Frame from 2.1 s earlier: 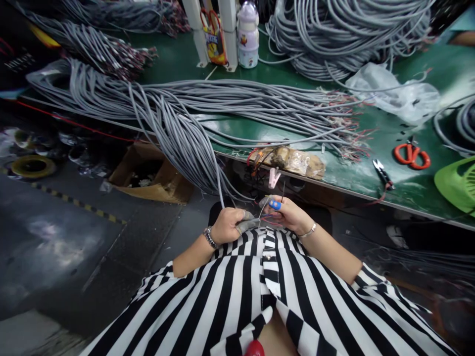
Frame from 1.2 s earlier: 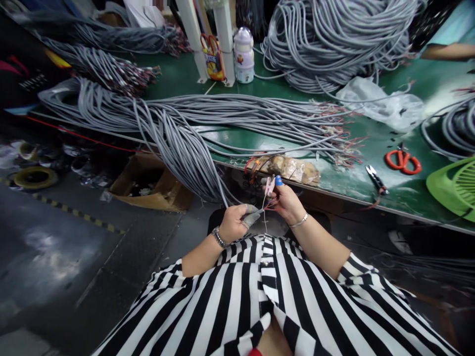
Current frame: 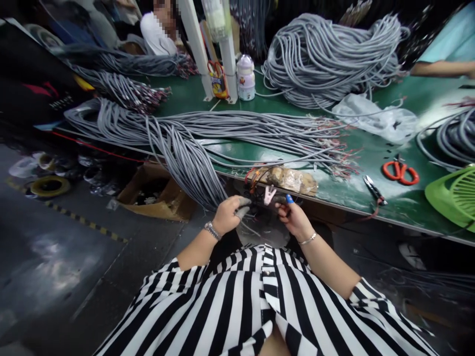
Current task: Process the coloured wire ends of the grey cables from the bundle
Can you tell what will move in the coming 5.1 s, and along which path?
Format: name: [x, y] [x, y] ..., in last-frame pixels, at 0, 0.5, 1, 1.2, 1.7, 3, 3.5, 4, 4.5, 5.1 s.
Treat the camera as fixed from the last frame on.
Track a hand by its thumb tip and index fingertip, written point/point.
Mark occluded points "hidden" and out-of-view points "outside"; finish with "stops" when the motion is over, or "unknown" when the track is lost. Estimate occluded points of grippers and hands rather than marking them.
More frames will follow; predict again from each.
grey cable with coloured wire ends: hidden [218, 146] [242, 199] [224, 199] [214, 208] [218, 206] stops
left hand: [247, 208]/[250, 203] [248, 159]/[249, 157] [304, 248]/[298, 244] [267, 234]/[263, 239] [248, 236]/[245, 239] [247, 236]/[246, 237] [249, 238]/[251, 237] [252, 237]/[254, 237] [252, 244]/[254, 244] [252, 240]/[254, 239]
right hand: [286, 196]/[280, 203] [276, 209]/[275, 212] unknown

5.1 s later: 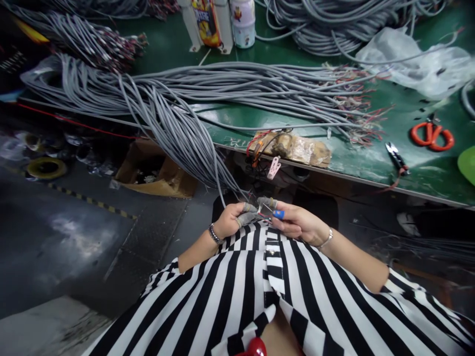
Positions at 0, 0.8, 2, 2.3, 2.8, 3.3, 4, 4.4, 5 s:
grey cable with coloured wire ends: [219, 184] [221, 182] [219, 171] [218, 170] [219, 174] [218, 171] [217, 168] [218, 174] hidden
left hand: [257, 216]/[258, 215] [253, 220]/[255, 221] [268, 182]/[267, 184] [269, 184]/[267, 187] [257, 209]/[257, 207] [261, 192]/[262, 190] [268, 186]/[267, 186] [258, 205]/[259, 204] [260, 158]/[265, 149]
right hand: [274, 214]/[263, 208] [270, 208]/[267, 211] [281, 154]/[271, 167] [283, 155]/[272, 169] [289, 161]/[280, 178] [280, 160]/[273, 173] [284, 154]/[272, 169] [292, 162]/[279, 176] [291, 179]/[286, 185]

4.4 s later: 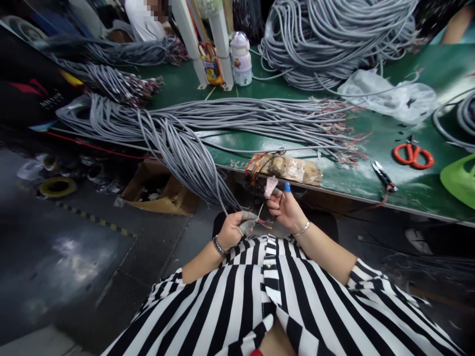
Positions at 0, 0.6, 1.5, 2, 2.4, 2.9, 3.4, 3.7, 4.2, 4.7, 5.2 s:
grey cable with coloured wire ends: hidden [216, 157] [208, 192] [195, 192] [206, 193] [201, 196] [200, 195] [202, 193] [204, 194] [208, 195] [211, 196]
left hand: [256, 222]/[257, 221] [257, 177]/[261, 170] [242, 215]/[242, 209] [249, 227]/[253, 219] [256, 217]/[257, 217] [245, 218]/[242, 221] [252, 212]/[250, 209] [245, 202]/[245, 200] [260, 210]/[256, 194] [250, 204]/[251, 195] [230, 196]/[235, 187]
right hand: [286, 181]/[275, 193] [286, 197]/[282, 202] [277, 216]/[273, 201] [255, 225]/[253, 219] [261, 221]/[262, 214] [253, 212]/[255, 206] [258, 210]/[260, 208] [263, 209]/[266, 208] [265, 210]/[267, 207] [269, 208]/[266, 208] [269, 206]/[270, 205]

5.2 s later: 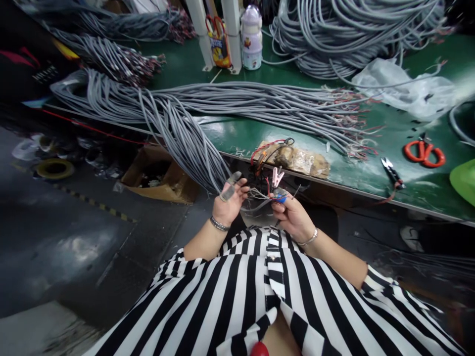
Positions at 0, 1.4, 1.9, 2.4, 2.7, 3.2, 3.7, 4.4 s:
grey cable with coloured wire ends: [215, 184] [218, 183] [215, 180] [212, 180] [207, 178] [207, 182] [203, 182] [203, 179]
left hand: [235, 185]/[240, 176] [255, 189]/[256, 183] [257, 202]/[257, 198] [252, 198]/[253, 202] [238, 192]/[239, 194] [248, 201]/[244, 200] [239, 201]/[237, 200] [223, 194]/[226, 199]
right hand: [274, 196]/[275, 196] [274, 204]/[274, 200] [274, 200]/[275, 198] [268, 221]/[261, 222] [273, 222]/[267, 225] [261, 215]/[264, 219] [252, 211]/[258, 200] [257, 217]/[262, 223]

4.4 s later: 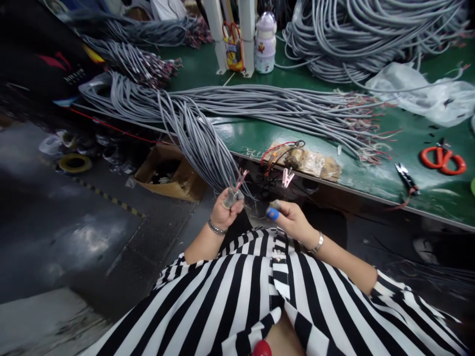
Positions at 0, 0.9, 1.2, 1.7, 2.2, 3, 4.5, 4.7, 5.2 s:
grey cable with coloured wire ends: [216, 176] [231, 177] [231, 178] [227, 177] [230, 172] [231, 172] [232, 172] [231, 172] [228, 178]
left hand: [235, 191]/[237, 196] [255, 210]/[252, 211] [255, 213]/[255, 216] [267, 220]/[267, 219] [279, 192]/[275, 192] [284, 196]/[278, 197] [283, 190]/[278, 193] [282, 191]/[277, 194] [270, 215]/[266, 215]
right hand: [267, 215]/[271, 222] [270, 228]/[252, 218] [269, 216]/[255, 207] [307, 190]/[306, 198] [294, 172]/[282, 185] [296, 167]/[283, 179] [293, 165]/[282, 175] [295, 166]/[281, 176] [295, 179]/[286, 188]

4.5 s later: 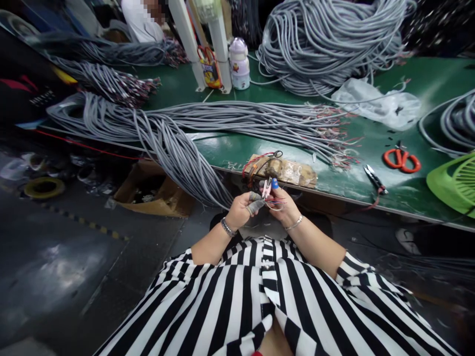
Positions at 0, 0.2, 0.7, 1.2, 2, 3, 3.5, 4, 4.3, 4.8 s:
grey cable with coloured wire ends: [212, 188] [212, 188] [209, 195] [199, 194] [194, 185] [185, 183] stops
left hand: [264, 202]/[261, 204] [264, 202]/[260, 205] [254, 228]/[251, 228] [255, 223]/[250, 221] [259, 228]/[256, 231] [259, 208]/[260, 206] [255, 222]/[257, 218] [251, 226]/[255, 222] [257, 216]/[261, 211] [257, 218]/[259, 214]
right hand: [271, 176]/[263, 186] [273, 176]/[262, 187] [275, 189]/[269, 198] [258, 229]/[254, 217] [283, 209]/[283, 209] [273, 177]/[265, 191] [279, 180]/[269, 195] [273, 177]/[264, 191] stops

